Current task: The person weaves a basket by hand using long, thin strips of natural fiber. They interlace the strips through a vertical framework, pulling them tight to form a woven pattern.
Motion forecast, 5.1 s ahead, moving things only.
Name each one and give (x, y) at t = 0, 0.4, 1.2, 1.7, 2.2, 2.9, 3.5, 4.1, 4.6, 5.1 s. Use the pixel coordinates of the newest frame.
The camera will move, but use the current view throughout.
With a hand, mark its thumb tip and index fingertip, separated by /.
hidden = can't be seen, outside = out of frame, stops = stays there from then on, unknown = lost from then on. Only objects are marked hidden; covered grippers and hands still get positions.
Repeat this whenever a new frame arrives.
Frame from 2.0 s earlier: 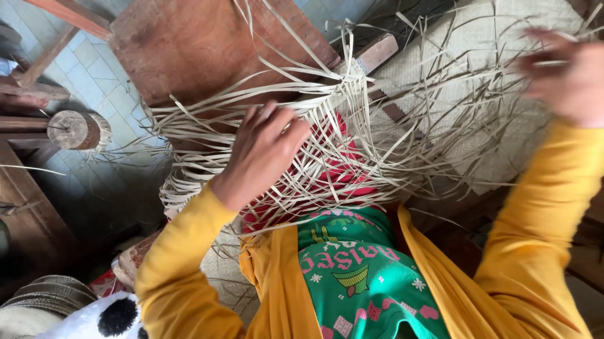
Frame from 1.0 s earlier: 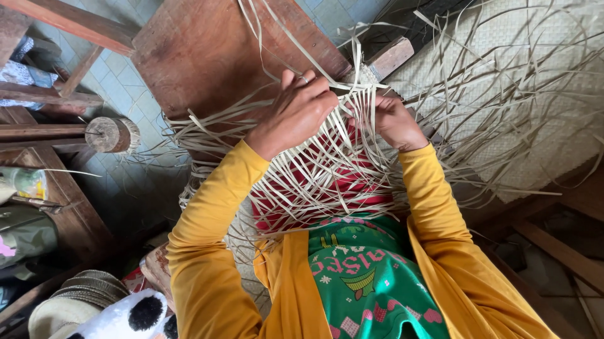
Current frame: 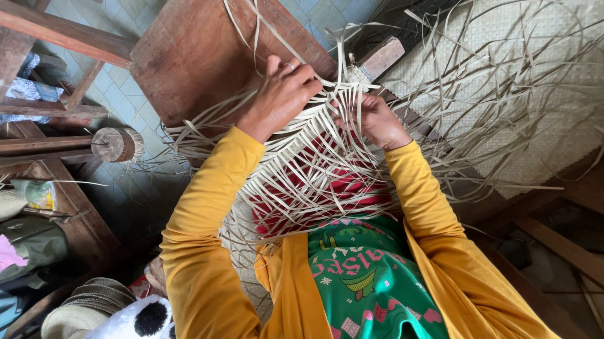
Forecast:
partly woven fiber-strip basket: (304, 149) (303, 147) (290, 146) (291, 151) (305, 151) (307, 153) (311, 156) (309, 150) (302, 147) (302, 146)
left hand: (307, 94)/(310, 91) (297, 94)/(301, 90) (347, 154)/(344, 136) (368, 171)/(372, 185) (321, 97)/(319, 99) (330, 97)/(325, 102) (339, 95)/(334, 109) (315, 83)/(317, 91) (310, 82)/(304, 96) (323, 84)/(322, 83)
right hand: (342, 115)/(335, 103) (344, 116)/(338, 102) (334, 103)/(336, 101) (338, 111)/(338, 100) (331, 101)/(340, 102) (332, 101)/(338, 99) (582, 75)/(584, 65) unknown

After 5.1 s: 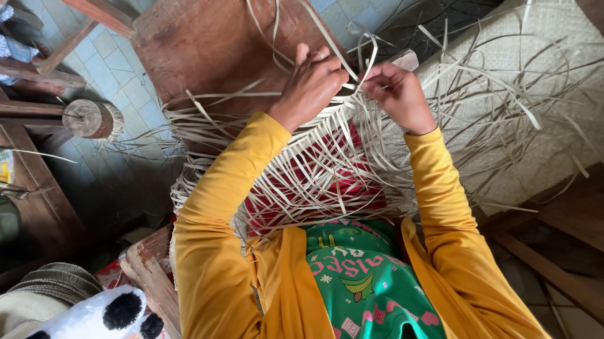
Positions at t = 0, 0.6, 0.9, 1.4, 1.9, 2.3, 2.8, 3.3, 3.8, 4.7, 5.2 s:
partly woven fiber-strip basket: (310, 146) (313, 144) (316, 141) (316, 144) (313, 144) (309, 152) (329, 150) (335, 154) (330, 145) stops
left hand: (338, 88)/(337, 87) (335, 73)/(357, 83) (352, 59)/(356, 71) (382, 80)/(368, 66) (346, 36)/(353, 33) outside (285, 59)/(287, 48) (368, 94)/(362, 92) (344, 94)/(346, 91) (343, 96)/(350, 94) (337, 87)/(354, 89)
right hand: (363, 88)/(362, 83) (369, 83)/(368, 72) (370, 74)/(365, 72) (363, 73)/(365, 69) (352, 94)/(349, 88) (358, 93)/(359, 88) (395, 67)/(392, 54) (395, 91)/(385, 82) (381, 80)/(374, 79) (380, 82)/(373, 80) (395, 77)/(387, 70)

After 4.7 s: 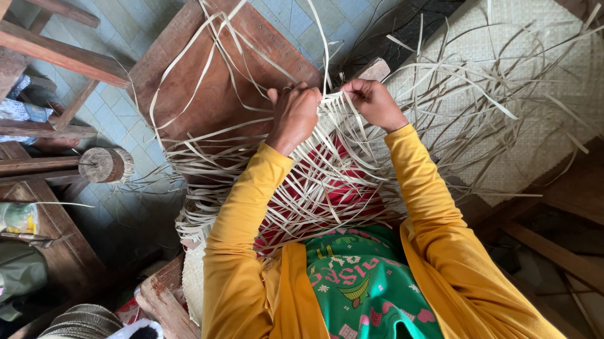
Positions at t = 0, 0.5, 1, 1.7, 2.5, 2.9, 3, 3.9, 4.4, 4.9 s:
left hand: (311, 113)/(317, 110) (302, 106)/(319, 105) (308, 103)/(318, 111) (315, 104)/(315, 119) (320, 100)/(319, 109) (319, 96)/(318, 102) (321, 96)/(318, 101) stops
right hand: (343, 95)/(335, 94) (349, 90)/(339, 85) (329, 102)/(326, 111) (347, 58)/(348, 60) (323, 114)/(323, 105) (323, 106)/(328, 97) (335, 90)/(338, 84) (322, 123)/(326, 117) (350, 99)/(357, 91) (390, 67)/(421, 34)

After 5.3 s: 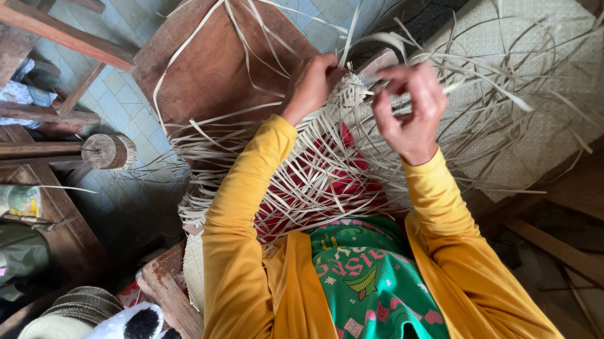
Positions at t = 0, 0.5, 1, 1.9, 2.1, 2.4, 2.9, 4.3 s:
partly woven fiber-strip basket: (307, 143) (301, 147) (302, 147) (307, 154) (309, 156) (306, 150) (307, 147) (320, 150)
left hand: (346, 71)/(339, 81) (332, 80)/(329, 82) (333, 75)/(337, 77) (337, 99)/(335, 104) (334, 99)/(331, 107) (338, 86)/(331, 77) (309, 89)/(308, 85) (370, 78)/(361, 81)
right hand: (381, 83)/(378, 74) (342, 86)/(336, 79) (342, 80)/(343, 79) (347, 95)/(347, 83) (346, 96)/(345, 81) (339, 100)/(345, 83) (338, 125)/(337, 121) (362, 109)/(364, 104)

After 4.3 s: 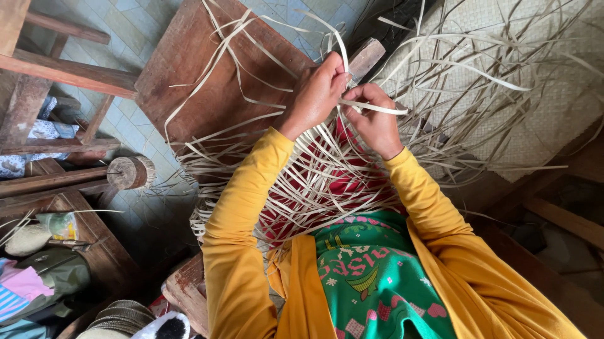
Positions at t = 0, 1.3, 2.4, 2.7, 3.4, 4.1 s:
partly woven fiber-strip basket: (307, 153) (305, 151) (300, 157) (302, 158) (289, 150) (269, 158)
left hand: (347, 74)/(337, 79) (337, 66)/(335, 75) (350, 87)/(350, 74) (346, 93)/(338, 65) (291, 80)/(295, 71) (295, 99)/(304, 92)
right hand: (345, 106)/(346, 101) (352, 80)/(339, 68) (342, 62)/(334, 45) (353, 39)/(348, 34) (397, 5)/outside (427, 148)/(412, 153)

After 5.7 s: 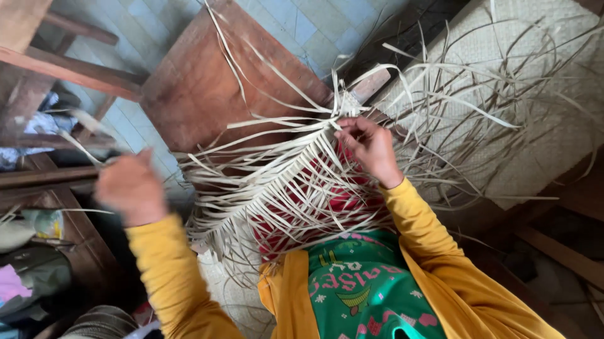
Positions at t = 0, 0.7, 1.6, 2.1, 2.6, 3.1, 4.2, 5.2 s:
partly woven fiber-strip basket: (300, 158) (314, 173) (313, 169) (314, 165) (315, 166) (311, 162) stops
left hand: (137, 160)/(142, 172) (333, 116)/(329, 118) (320, 115)/(323, 114) (319, 111)/(320, 120) (323, 108)/(322, 118) (330, 107)/(327, 113) (337, 109)/(331, 116) (334, 102)/(328, 108)
right hand: (336, 134)/(339, 123) (334, 124)/(334, 125) (350, 76)/(347, 85) (334, 92)/(331, 95) (335, 94)/(342, 98) (331, 122)/(335, 120) (337, 119)/(341, 119) (338, 109)/(344, 103)

